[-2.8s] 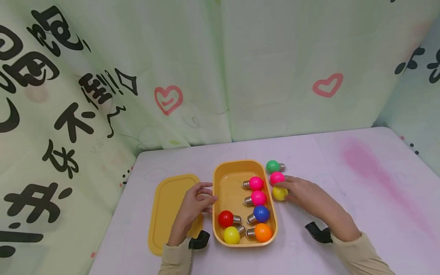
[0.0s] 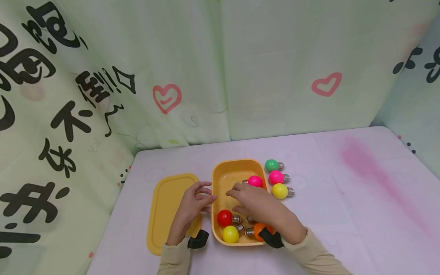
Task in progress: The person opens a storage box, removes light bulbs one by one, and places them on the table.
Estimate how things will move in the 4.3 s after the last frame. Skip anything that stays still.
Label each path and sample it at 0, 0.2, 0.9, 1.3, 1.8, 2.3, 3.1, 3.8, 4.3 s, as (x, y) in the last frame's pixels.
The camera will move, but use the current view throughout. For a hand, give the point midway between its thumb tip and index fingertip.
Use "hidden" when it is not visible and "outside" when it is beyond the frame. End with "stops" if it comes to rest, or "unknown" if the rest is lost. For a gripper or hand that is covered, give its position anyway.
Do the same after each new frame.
red light bulb: (226, 218) (226, 218) (224, 218) (223, 218) (223, 218) (225, 214) (238, 207) (254, 199) (267, 198)
right hand: (236, 203) (233, 206) (228, 216) (229, 219) (228, 219) (230, 215) (243, 209) (258, 201) (271, 201)

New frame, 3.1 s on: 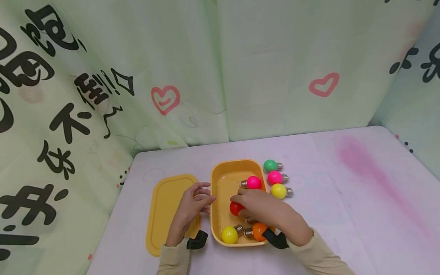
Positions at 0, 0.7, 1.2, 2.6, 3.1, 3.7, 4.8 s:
red light bulb: (236, 208) (253, 199) (266, 198) (283, 206) (283, 206) (283, 205) hidden
right hand: (242, 210) (256, 201) (269, 201) (285, 209) (285, 209) (285, 206) (253, 212)

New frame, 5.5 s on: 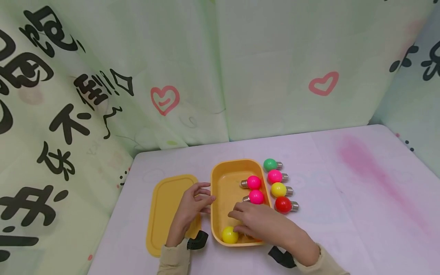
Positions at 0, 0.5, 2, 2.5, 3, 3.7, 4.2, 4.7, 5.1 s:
yellow light bulb: (230, 235) (229, 235) (240, 219) (253, 213) (269, 210) (283, 213) (286, 220) stops
right hand: (238, 224) (232, 234) (245, 220) (258, 214) (273, 212) (285, 214) (288, 224) stops

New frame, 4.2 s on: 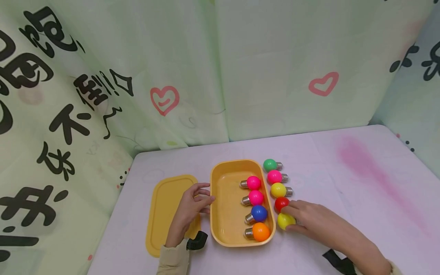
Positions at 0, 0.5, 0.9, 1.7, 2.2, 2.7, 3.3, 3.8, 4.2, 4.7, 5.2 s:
right hand: (287, 224) (288, 226) (288, 224) (282, 209) (273, 199) (265, 191) (256, 186) (252, 182) (253, 183) (254, 183) (258, 180)

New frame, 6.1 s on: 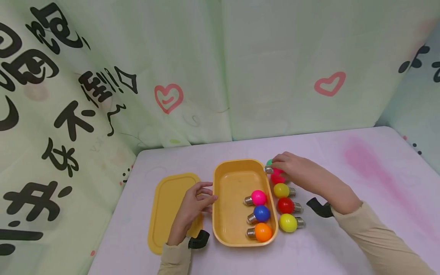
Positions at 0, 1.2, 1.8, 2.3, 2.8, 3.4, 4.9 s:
pink light bulb: (276, 172) (297, 170) (299, 170) stops
right hand: (282, 178) (301, 175) (302, 174) (302, 173) (296, 174) (283, 179) (258, 193)

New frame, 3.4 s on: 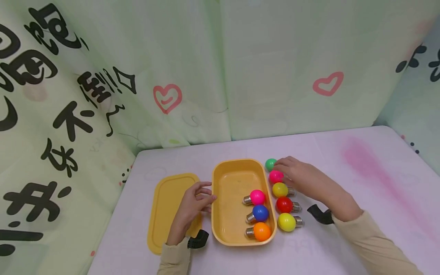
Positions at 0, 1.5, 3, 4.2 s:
pink light bulb: (256, 198) (255, 197) (262, 180) (292, 175)
right hand: (282, 178) (256, 193) (268, 185) (295, 180)

